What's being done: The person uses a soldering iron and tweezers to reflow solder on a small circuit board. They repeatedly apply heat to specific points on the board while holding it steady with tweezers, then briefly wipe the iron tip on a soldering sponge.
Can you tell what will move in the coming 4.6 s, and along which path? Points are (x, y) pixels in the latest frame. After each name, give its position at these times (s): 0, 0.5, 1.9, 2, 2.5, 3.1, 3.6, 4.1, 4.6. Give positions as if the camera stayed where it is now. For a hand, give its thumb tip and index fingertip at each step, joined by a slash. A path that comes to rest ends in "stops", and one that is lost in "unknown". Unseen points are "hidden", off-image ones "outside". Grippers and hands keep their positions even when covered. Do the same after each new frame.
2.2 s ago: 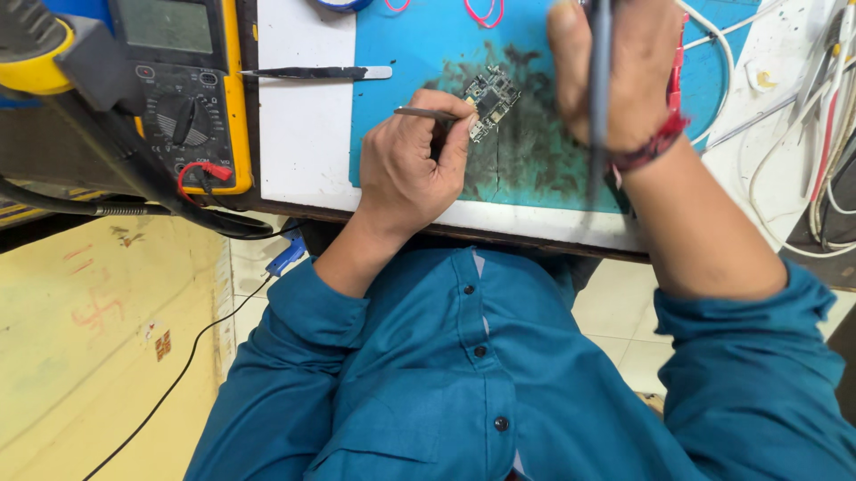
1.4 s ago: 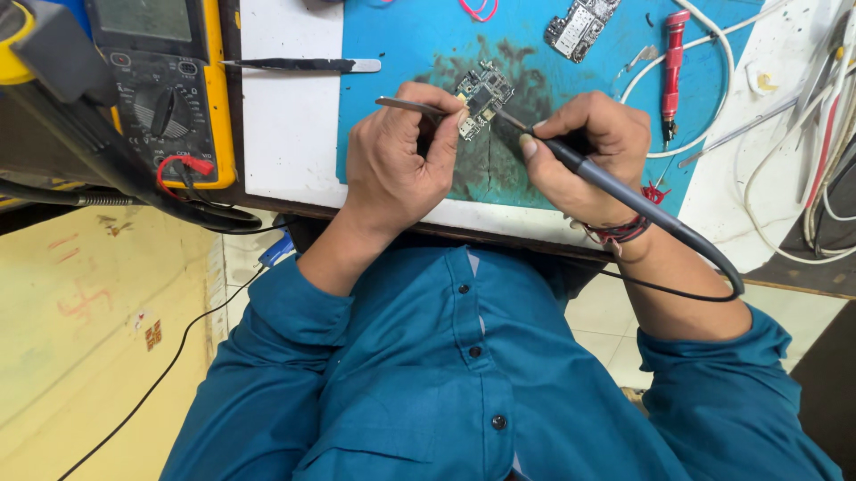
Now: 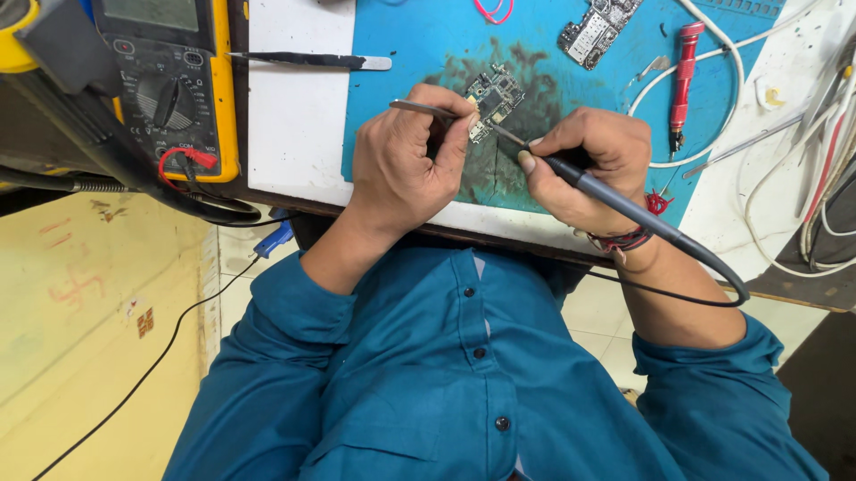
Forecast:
grey soldering iron: (609, 195) (609, 180) (562, 220) stops
right hand: (530, 155)/(546, 148) (545, 136)/(556, 121) (516, 165)/(536, 159) (518, 166)/(536, 162) (511, 166)/(528, 164) (513, 161)/(528, 157) (506, 164)/(520, 161) stops

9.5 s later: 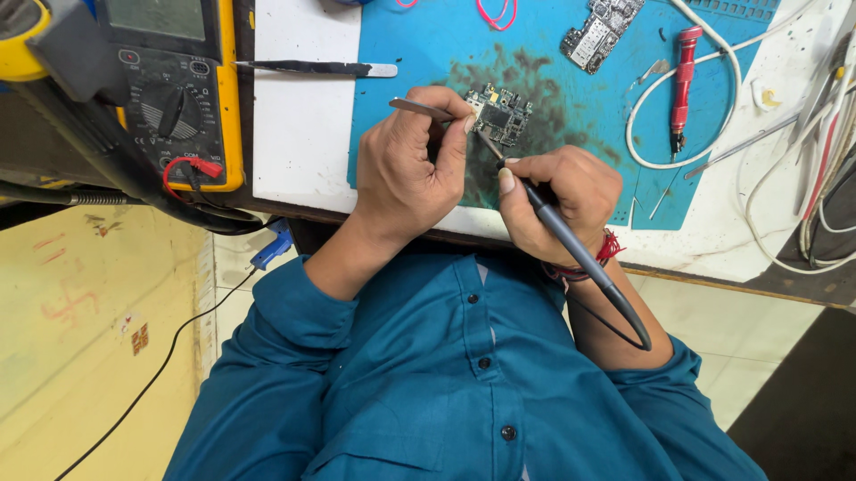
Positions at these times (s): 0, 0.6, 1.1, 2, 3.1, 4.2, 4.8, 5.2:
grey soldering iron: (560, 230) (560, 230) (586, 223) (574, 229) (525, 193) (580, 247) (578, 250) (574, 253)
silver metal tweezers: (431, 111) (430, 113) (425, 108) (429, 109) (392, 125) (435, 156) stops
small dark circuit board: (498, 115) (498, 116) (499, 114) (498, 115) (495, 137) stops
left hand: (468, 118)/(460, 110) (468, 118)/(461, 109) (464, 112)/(456, 105) (466, 114)/(458, 105) (442, 124)/(432, 113) (466, 149)/(460, 141) stops
right hand: (507, 173)/(518, 169) (506, 173)/(517, 168) (525, 159)/(535, 156) (509, 168)/(520, 164) (499, 165)/(518, 122) (515, 185)/(523, 182) stops

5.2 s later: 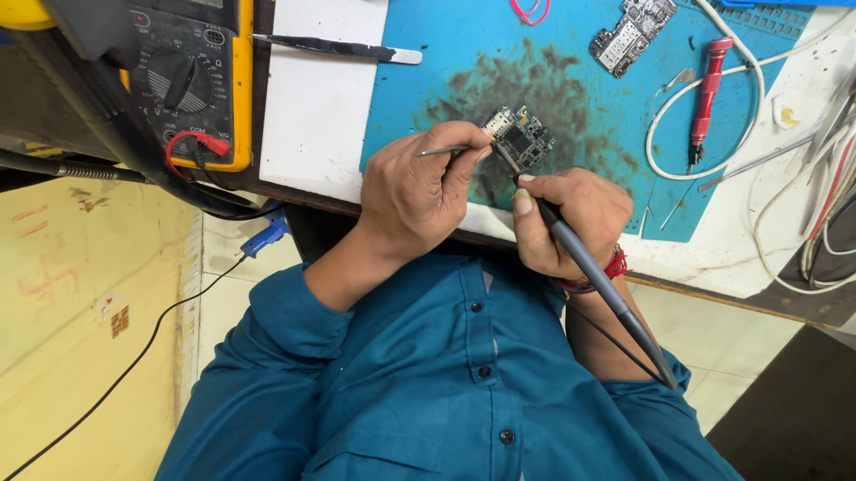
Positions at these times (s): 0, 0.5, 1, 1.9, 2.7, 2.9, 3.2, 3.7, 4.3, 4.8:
silver metal tweezers: (451, 150) (451, 149) (441, 131) (449, 135) stops

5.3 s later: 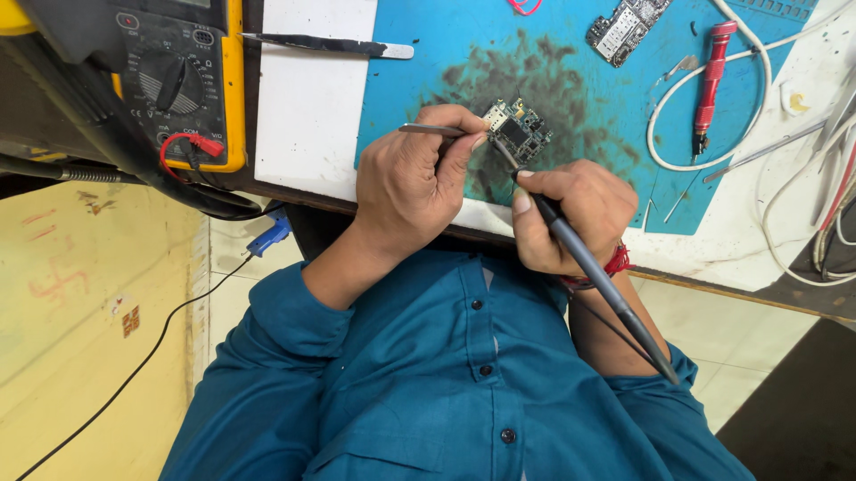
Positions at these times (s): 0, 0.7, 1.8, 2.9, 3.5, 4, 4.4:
grey soldering iron: (582, 255) (586, 256) (540, 191) (587, 163) (570, 166) (651, 211) (664, 240)
silver metal tweezers: (443, 131) (441, 131) (443, 127) (349, 43) (447, 109) (469, 91) (474, 92)
small dark circuit board: (516, 130) (515, 130) (504, 96) (508, 100) (507, 109) stops
left hand: (481, 133)/(471, 126) (482, 134)/(471, 126) (476, 133)/(473, 124) (426, 86)/(426, 69) (492, 118)/(488, 107) (512, 101)/(507, 90) (516, 102)/(509, 92)
right hand: (525, 190)/(532, 179) (525, 188)/(532, 178) (528, 153)/(533, 111) (559, 121)/(612, 72) (540, 127)/(572, 78) (602, 156)/(611, 141) (583, 164)/(585, 170)

